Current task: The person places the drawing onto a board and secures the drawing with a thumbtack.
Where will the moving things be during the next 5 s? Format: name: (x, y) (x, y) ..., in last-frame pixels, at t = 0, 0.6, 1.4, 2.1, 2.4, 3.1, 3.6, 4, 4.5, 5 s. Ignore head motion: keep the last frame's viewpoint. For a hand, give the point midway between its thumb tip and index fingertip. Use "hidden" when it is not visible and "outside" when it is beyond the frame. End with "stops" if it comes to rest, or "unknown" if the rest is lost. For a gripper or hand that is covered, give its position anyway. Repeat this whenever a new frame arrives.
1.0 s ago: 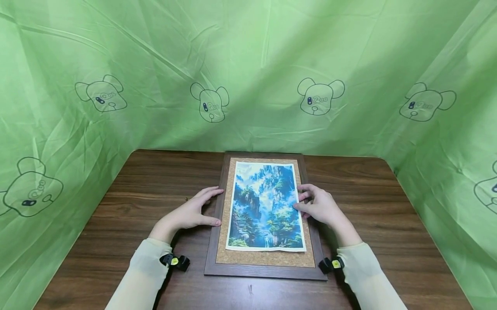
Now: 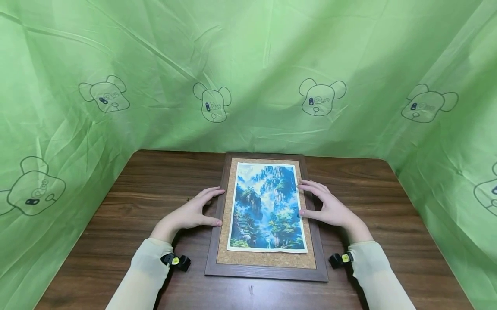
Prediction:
small thumbtack: hidden hidden hidden (188, 199) (188, 199) (188, 198) (188, 198) (187, 199) (187, 196) (192, 176)

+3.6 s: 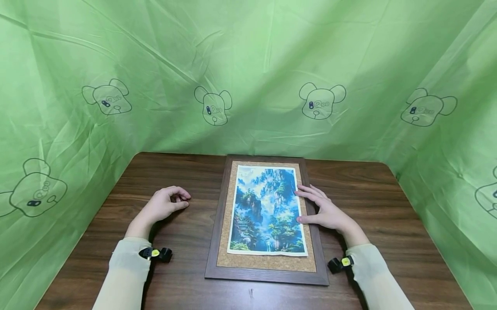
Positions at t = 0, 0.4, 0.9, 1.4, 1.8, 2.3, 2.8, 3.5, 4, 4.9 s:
small thumbtack: (189, 201) (187, 202) (187, 198) (193, 179) (216, 173) (237, 181) (246, 190) (248, 184) (256, 167) (266, 170)
left hand: (185, 204) (182, 203) (183, 199) (188, 180) (213, 173) (234, 183) (244, 192) (246, 186) (256, 168) (266, 171)

